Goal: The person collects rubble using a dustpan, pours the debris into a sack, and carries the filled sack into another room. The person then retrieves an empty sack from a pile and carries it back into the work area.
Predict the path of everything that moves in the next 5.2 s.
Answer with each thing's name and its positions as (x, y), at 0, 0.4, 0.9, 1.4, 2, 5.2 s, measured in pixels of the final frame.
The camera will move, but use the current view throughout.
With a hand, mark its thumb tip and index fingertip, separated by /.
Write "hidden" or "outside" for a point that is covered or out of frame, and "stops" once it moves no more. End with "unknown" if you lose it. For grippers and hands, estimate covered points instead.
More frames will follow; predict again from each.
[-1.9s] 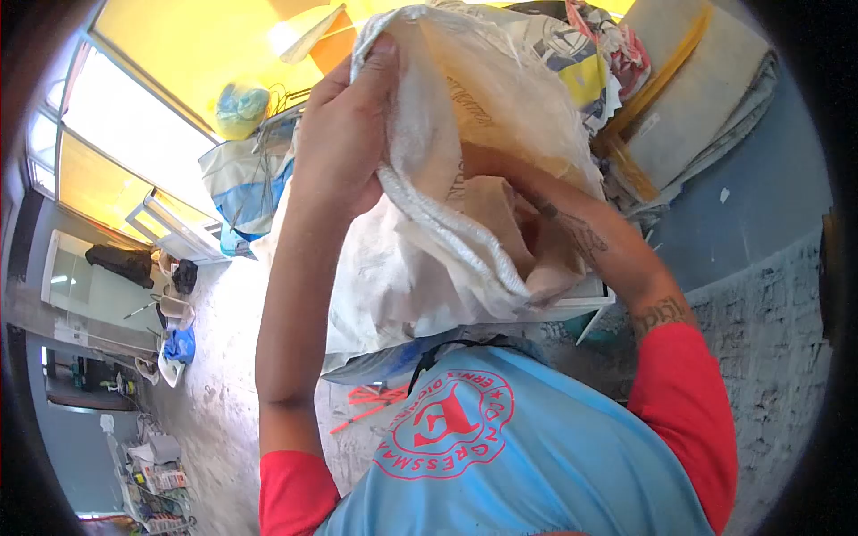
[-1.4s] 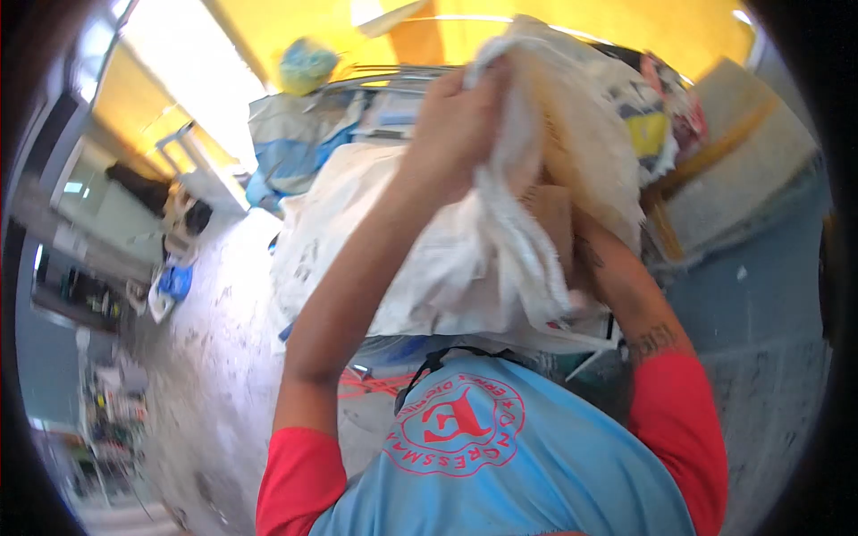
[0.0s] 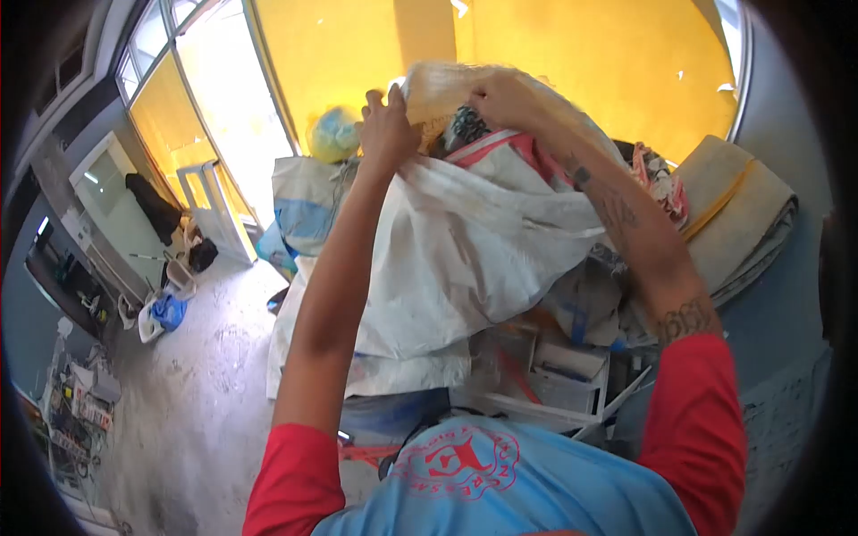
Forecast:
large white woven sack: (463, 234) (449, 217) (408, 206) (385, 277) (393, 290) (368, 238)
green and yellow printed sack: (465, 127) (437, 100) (399, 67) (387, 119) (373, 187) (208, 120)
left hand: (412, 122)/(399, 105) (473, 121)/(446, 104) (396, 45)/(387, 47) (363, 184)/(373, 172) (374, 178)/(373, 157) (191, 318)/(158, 288)
right hand: (467, 95)/(473, 92) (440, 95)/(443, 101) (459, 164)/(462, 137) (447, 183)/(417, 161) (396, 197)/(400, 184) (93, 52)/(92, 62)

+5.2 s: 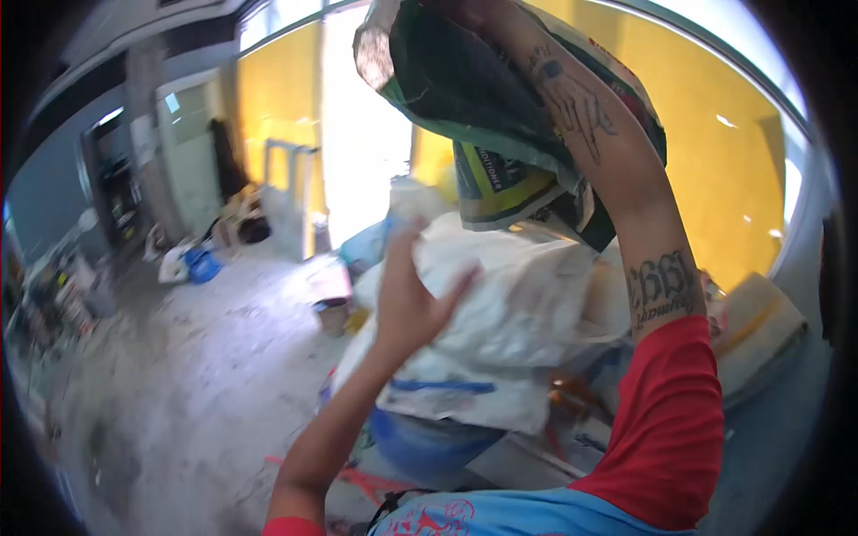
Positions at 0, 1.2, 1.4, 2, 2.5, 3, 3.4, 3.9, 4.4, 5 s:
green and yellow printed sack: (509, 121) (95, 477) (76, 470) (46, 342) (76, 280) (78, 259) (79, 236) (103, 212) (115, 211) (106, 239)
right hand: outside (221, 435)/(226, 431) (165, 388)/(169, 390) (63, 319)/(66, 315) (83, 263)/(87, 268) (94, 243)/(96, 248) (131, 278)/(128, 281) (114, 215)/(117, 220) (118, 216)/(122, 217) (142, 228)/(145, 232)

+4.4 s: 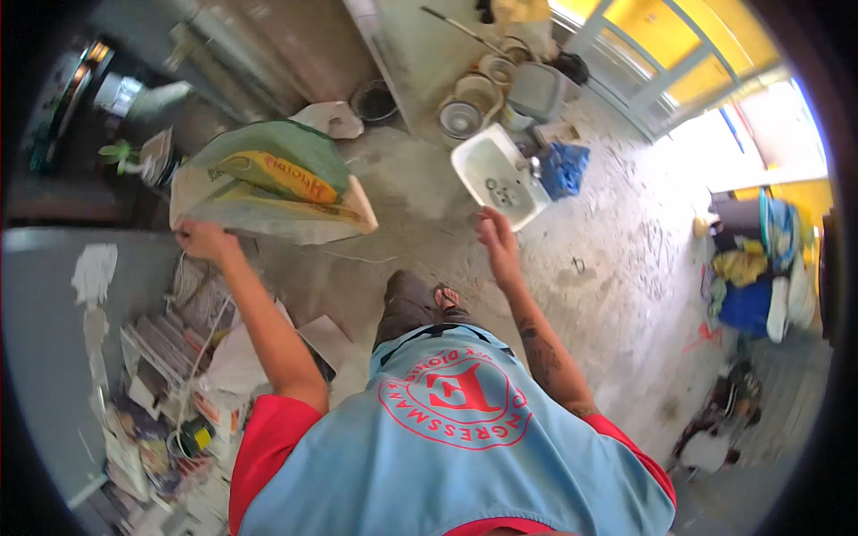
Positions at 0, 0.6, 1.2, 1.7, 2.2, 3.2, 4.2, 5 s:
green and yellow printed sack: (275, 185) (217, 261) (213, 268) hidden hidden (755, 246) hidden (756, 326)
small empty white sack: (330, 119) (330, 119) (339, 131) (617, 258) (698, 307) (758, 355) (817, 251) hidden
left hand: (184, 225)/(183, 221) (161, 327)/(153, 333) (173, 288)/(153, 287) (386, 78)/(356, 70) unknown
right hand: (479, 225)/(481, 211) (322, 138)/(337, 143) (336, 125)/(342, 126) (652, 332)/(652, 323) unknown

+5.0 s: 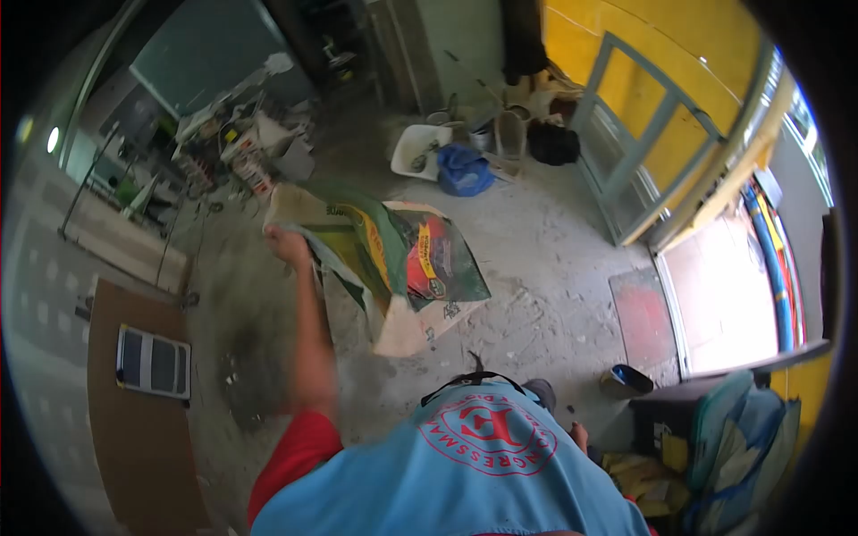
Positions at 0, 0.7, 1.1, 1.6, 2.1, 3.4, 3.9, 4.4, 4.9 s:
green and yellow printed sack: (389, 261) (282, 194) (263, 168) (296, 108) (306, 73) (328, 29) (339, 8) (347, 0) (359, 7)
left hand: (266, 223)/(274, 220) (234, 187)/(234, 190) (227, 164)/(226, 167) (270, 115)/(268, 115) (285, 81)/(283, 83) (326, 28)/(327, 26) (339, 5)/(340, 3) outside (349, 4)/(349, 3)
right hand: (576, 418)/(571, 425) (320, 163)/(326, 174) (296, 159)/(299, 164) (326, 87)/(328, 91) (333, 55)/(334, 59) (332, 22)/(335, 25) (338, 9)/(340, 10) (352, 9)/(356, 11) (373, 10)/(375, 14)

